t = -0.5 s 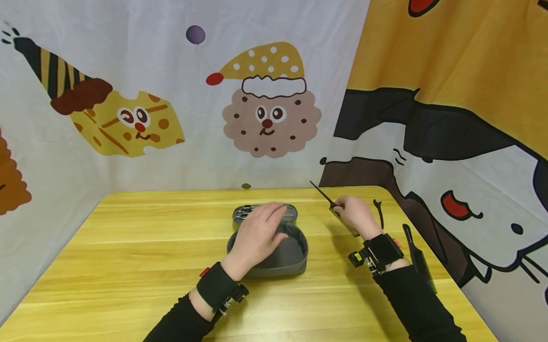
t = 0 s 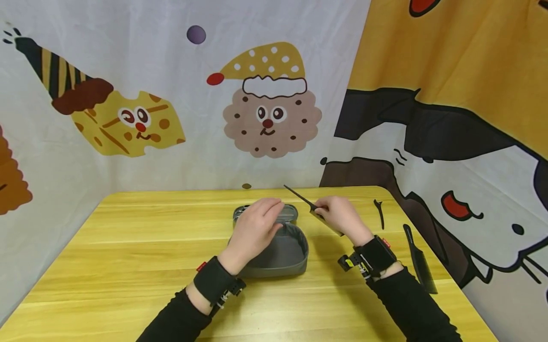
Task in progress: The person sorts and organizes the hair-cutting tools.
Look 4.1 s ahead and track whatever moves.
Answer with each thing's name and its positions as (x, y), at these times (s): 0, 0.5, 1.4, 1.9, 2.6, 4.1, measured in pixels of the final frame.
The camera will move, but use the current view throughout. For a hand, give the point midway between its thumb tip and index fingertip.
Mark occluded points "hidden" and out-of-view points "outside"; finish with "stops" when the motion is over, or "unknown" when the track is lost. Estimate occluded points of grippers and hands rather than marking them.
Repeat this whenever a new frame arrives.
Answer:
black tail comb: (314, 208) (293, 217) (280, 225) (277, 226) (272, 223) (270, 244)
left hand: (284, 215) (282, 214) (276, 228) (272, 228) (252, 229) (257, 244)
right hand: (316, 211) (296, 221) (283, 232) (280, 233) (298, 221) (301, 235)

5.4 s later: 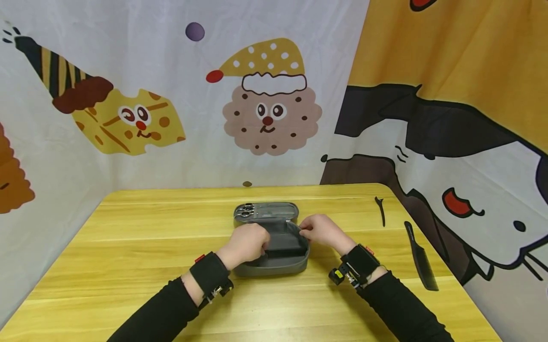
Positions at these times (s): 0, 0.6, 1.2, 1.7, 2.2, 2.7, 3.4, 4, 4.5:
left hand: (264, 252) (266, 256) (264, 259) (265, 259) (265, 260) (265, 259) (264, 248) (249, 232) (241, 235)

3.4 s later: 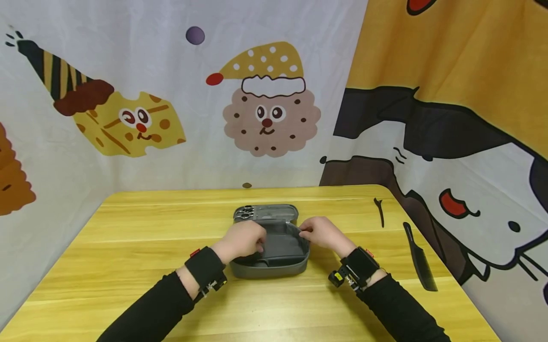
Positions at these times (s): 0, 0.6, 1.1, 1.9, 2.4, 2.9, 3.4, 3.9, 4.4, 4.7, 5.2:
left hand: (264, 249) (249, 233) (241, 236) (237, 240) stops
right hand: (301, 235) (301, 234) (302, 232) (335, 221) (364, 222) (395, 224) (411, 229) (418, 237) (419, 248) (421, 251) (423, 251)

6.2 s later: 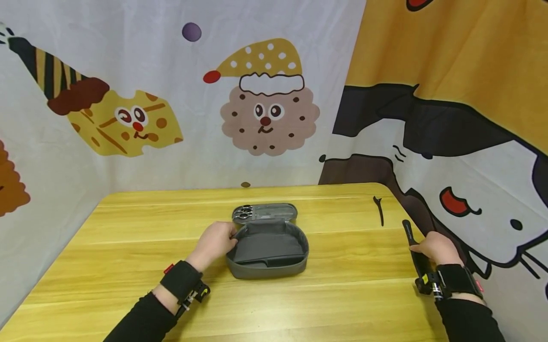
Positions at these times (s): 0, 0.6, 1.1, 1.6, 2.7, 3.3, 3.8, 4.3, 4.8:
wide black comb with handle: (418, 256) (412, 247) (396, 239) (377, 230) (333, 218) (304, 220) (288, 225) (280, 230) (276, 226)
left hand: (236, 242) (236, 242) (236, 242) (236, 242) (240, 232) (263, 223) (279, 232) (279, 240) (276, 235)
right hand: (422, 251) (416, 243) (399, 233) (379, 222) (331, 217) (309, 223) (292, 231) (284, 235) (281, 232)

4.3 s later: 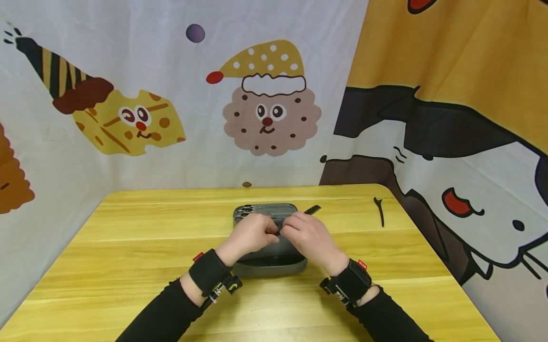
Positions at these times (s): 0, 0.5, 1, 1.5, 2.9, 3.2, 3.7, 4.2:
wide black comb with handle: (281, 229) (277, 225) (275, 224) (273, 228) (271, 244) (271, 246) stops
left hand: (280, 239) (277, 234) (268, 233) (265, 237) (264, 247) (263, 248) stops
right hand: (285, 234) (282, 232) (296, 223) (307, 217) (307, 237) stops

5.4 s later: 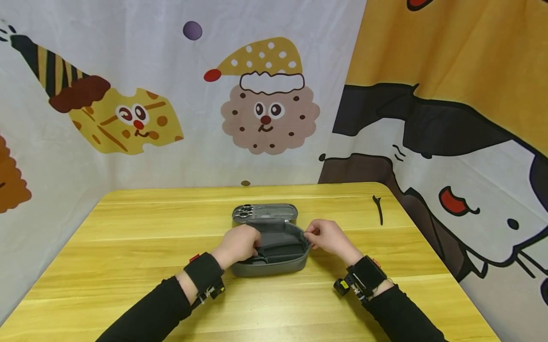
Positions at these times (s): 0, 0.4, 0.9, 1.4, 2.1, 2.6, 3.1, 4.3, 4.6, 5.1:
left hand: (260, 252) (260, 252) (259, 244) (249, 231) (235, 239) stops
right hand: (307, 238) (306, 238) (306, 236) (306, 235) (306, 235) (307, 229) (333, 209) (382, 199) (385, 203) (384, 214)

